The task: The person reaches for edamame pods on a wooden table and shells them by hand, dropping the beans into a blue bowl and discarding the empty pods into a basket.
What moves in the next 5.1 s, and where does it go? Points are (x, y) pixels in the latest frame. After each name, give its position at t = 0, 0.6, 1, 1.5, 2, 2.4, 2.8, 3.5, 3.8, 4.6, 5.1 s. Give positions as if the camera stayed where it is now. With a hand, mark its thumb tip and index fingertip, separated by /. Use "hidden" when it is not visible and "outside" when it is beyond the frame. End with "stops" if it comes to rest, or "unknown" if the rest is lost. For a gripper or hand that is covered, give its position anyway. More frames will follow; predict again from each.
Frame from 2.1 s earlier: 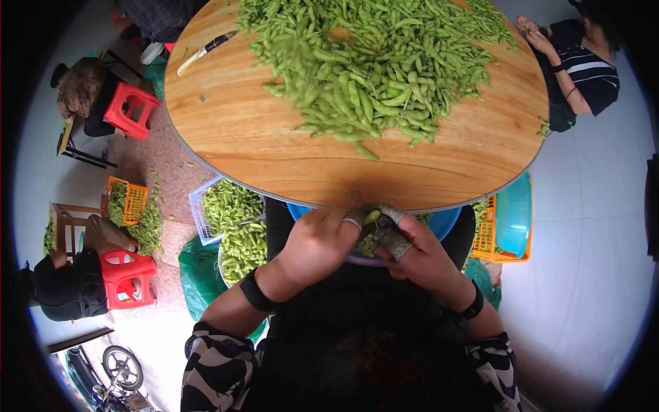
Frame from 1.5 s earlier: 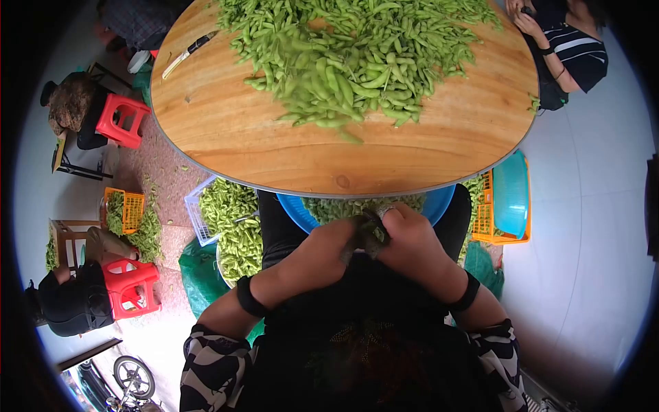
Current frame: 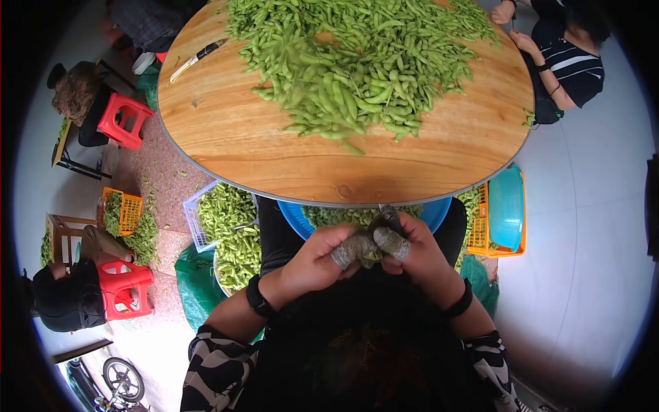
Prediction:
small black-handled knife: (389, 216) (353, 147) (321, 194) (355, 145) (354, 192) (360, 199) (368, 215) (387, 221) (379, 221) (391, 215) (390, 222)
green edamame pod: (372, 252) (196, 201) hidden hidden hidden hidden hidden hidden hidden hidden hidden
green edamame pod: hidden hidden hidden hidden (330, 181) (344, 192) (353, 214) (361, 217) (369, 223) (363, 239) (355, 223)
left hand: (365, 253)/(367, 260) (205, 217)/(196, 216) (294, 215)/(302, 203) (218, 212)/(207, 194) (331, 200)/(338, 194) (335, 211)/(335, 201) (343, 235)/(344, 232) (349, 238)/(350, 243) (351, 250)/(355, 242) (354, 227)/(362, 239) (356, 225)/(356, 225)
right hand: (378, 236)/(370, 235) (358, 162)/(363, 149) (311, 212)/(313, 194) (358, 158)/(356, 140) (352, 215)/(348, 186) (363, 216)/(353, 187) (376, 229)/(355, 215) (372, 236)/(376, 210) (375, 239)/(386, 227) (372, 231)/(367, 220) (368, 232)/(371, 217)

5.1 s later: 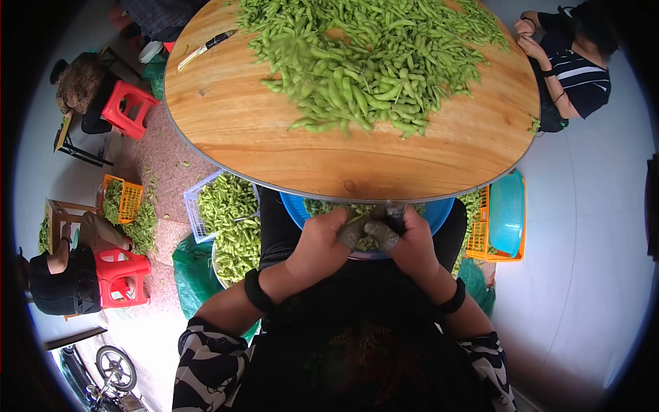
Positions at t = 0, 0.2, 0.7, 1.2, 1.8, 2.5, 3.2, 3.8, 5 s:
small black-handled knife: (394, 218) (397, 207) (392, 218) (369, 103) (389, 162) (394, 168) (385, 205) (379, 206) (377, 218)
green edamame pod: (359, 217) (365, 225) (335, 207) hidden hidden hidden hidden hidden hidden
green edamame pod: hidden hidden hidden hidden hidden hidden (366, 196) (366, 200) (285, 212)
left hand: (360, 219)/(360, 219) (355, 221)/(357, 229) (336, 216)/(344, 218) (210, 212)/(190, 187) (357, 169)/(363, 162) (331, 147)/(344, 145) (357, 214)/(355, 220) (347, 214)/(352, 200) (272, 234)/(283, 214)
right hand: (371, 227)/(375, 213) (372, 225)/(375, 211) (392, 224)/(387, 210) (368, 114)/(375, 96) (369, 171)/(378, 148) (392, 192)/(384, 166) (384, 226)/(366, 195) (378, 217)/(366, 209) (383, 231)/(383, 216)

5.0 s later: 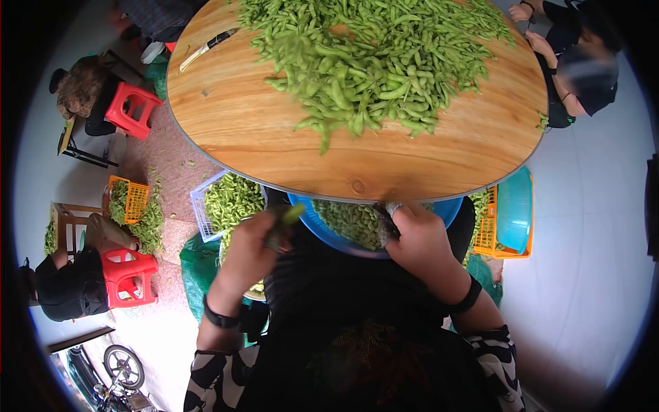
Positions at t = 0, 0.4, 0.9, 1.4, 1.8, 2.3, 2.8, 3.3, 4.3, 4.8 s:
small black-handled knife: (386, 219) (387, 225) (390, 207) (400, 214) (390, 211) (401, 222) (415, 217) (396, 233) (395, 198) (401, 203)
green edamame pod: (324, 139) (345, 162) (373, 195) (381, 203) (378, 209) (390, 219) (372, 216) (390, 217) (367, 221) (376, 227)
left hand: (280, 237)/(291, 217) (313, 160)/(304, 149) (362, 215)/(368, 197) (365, 219)/(369, 207) (362, 219)/(360, 213) (370, 231)/(374, 233) (366, 232)/(371, 236) (375, 228)/(375, 244) (358, 231)/(360, 225) (374, 241)/(375, 227)
right hand: (392, 233)/(393, 217) (392, 237)/(388, 219) (388, 231)/(379, 199) (400, 237)/(386, 206) (390, 227)/(375, 208) (406, 235)/(387, 218) (403, 224)/(405, 204) (382, 247)/(382, 228) (379, 218)/(372, 214) (391, 223)/(386, 223)

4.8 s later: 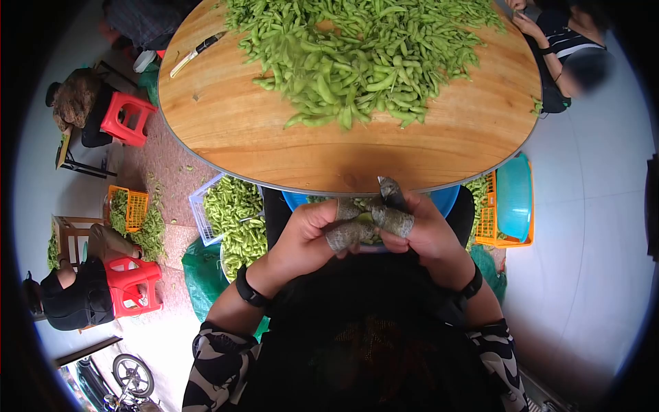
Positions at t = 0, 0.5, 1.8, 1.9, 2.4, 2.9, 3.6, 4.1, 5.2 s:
small black-handled knife: (391, 193) (394, 211) (382, 209) (385, 193) (339, 108) (372, 162) (372, 193) (374, 196) (383, 214)
green edamame pod: (366, 218) (364, 209) (299, 200) (262, 194) hidden hidden hidden hidden hidden
green edamame pod: hidden hidden hidden hidden hidden (344, 181) (352, 186) (359, 193) (249, 199)
left hand: (365, 233)/(366, 219) (357, 206)/(362, 220) (292, 204)/(306, 212) (260, 208)/(262, 213) (258, 187)/(246, 166) (333, 196)/(341, 187) (339, 202)/(345, 192) (348, 205)/(348, 212) (248, 216)/(247, 196)
right hand: (381, 214)/(376, 215) (377, 223)/(377, 209) (376, 213)/(376, 196) (376, 202)/(373, 185) (331, 119)/(337, 98) (352, 180)/(349, 164) (376, 214)/(356, 180) (375, 213)/(358, 192) (384, 223)/(388, 205)

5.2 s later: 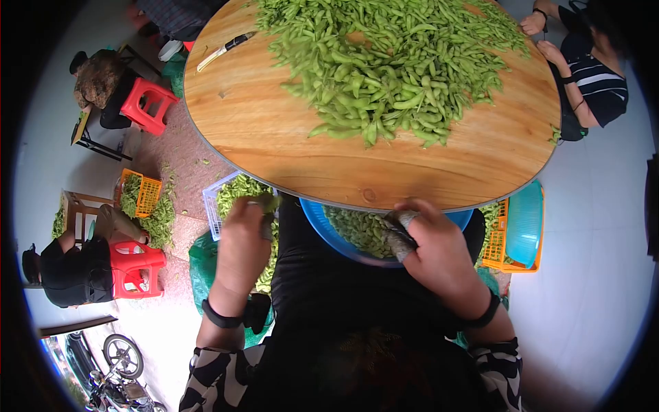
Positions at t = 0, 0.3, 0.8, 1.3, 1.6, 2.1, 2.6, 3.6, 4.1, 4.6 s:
small black-handled knife: (399, 232) (442, 335) (430, 330) (417, 326) (409, 323) (401, 223) (396, 243) (401, 224) (407, 220) (390, 239)
green edamame pod: hidden hidden hidden hidden hidden (386, 212) (380, 239) (385, 217) (387, 222) (369, 236)
left hand: (266, 219)/(267, 200) (307, 174)/(309, 158) (339, 155)/(340, 142) (358, 149)/(341, 145) (330, 170)/(328, 155) (379, 233)/(382, 225) (370, 248)/(370, 252) (372, 227)/(366, 222) (372, 238)/(371, 241) (357, 240)/(352, 244)
right hand: (399, 241)/(405, 224) (392, 316)/(361, 289) (277, 229)/(278, 204) (279, 342)/(313, 306) (398, 321)/(385, 286) (404, 247)/(391, 222) (402, 255)/(385, 240) (398, 236)/(389, 232) (395, 236)/(390, 224) (388, 245)/(393, 225)

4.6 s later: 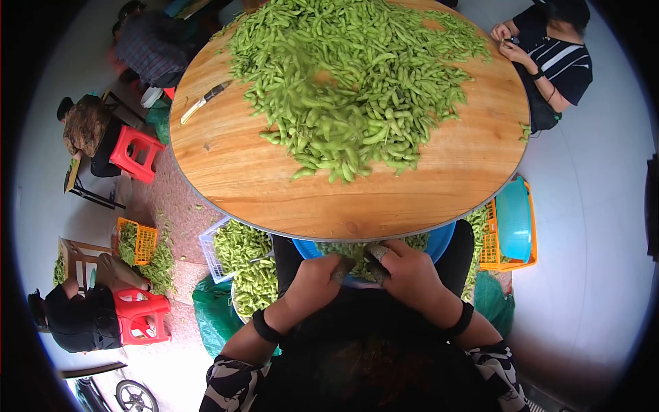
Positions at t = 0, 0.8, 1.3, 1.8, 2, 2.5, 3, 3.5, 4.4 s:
small black-handled knife: (375, 264) (395, 248) (383, 232) (360, 154) (364, 188) (368, 222) (369, 221) (370, 207) (380, 231)
green edamame pod: (356, 264) (362, 253) (349, 247) hidden hidden hidden hidden hidden hidden
green edamame pod: hidden hidden hidden hidden (342, 219) (351, 217) (354, 222) (357, 203) (356, 240)
left hand: (346, 269)/(342, 273) (363, 260)/(369, 258) (340, 263)/(343, 256) (241, 245)/(223, 223) (340, 235)/(338, 220) (348, 238)/(353, 228) (354, 241)/(354, 229) (345, 218)/(341, 212) (354, 259)/(357, 265)
right hand: (374, 269)/(376, 251) (383, 255)/(391, 245) (372, 240)/(374, 222) (353, 166)/(362, 153) (346, 208)/(348, 201) (378, 244)/(358, 215) (373, 234)/(357, 218) (376, 224)/(363, 211) (367, 246)/(370, 233)

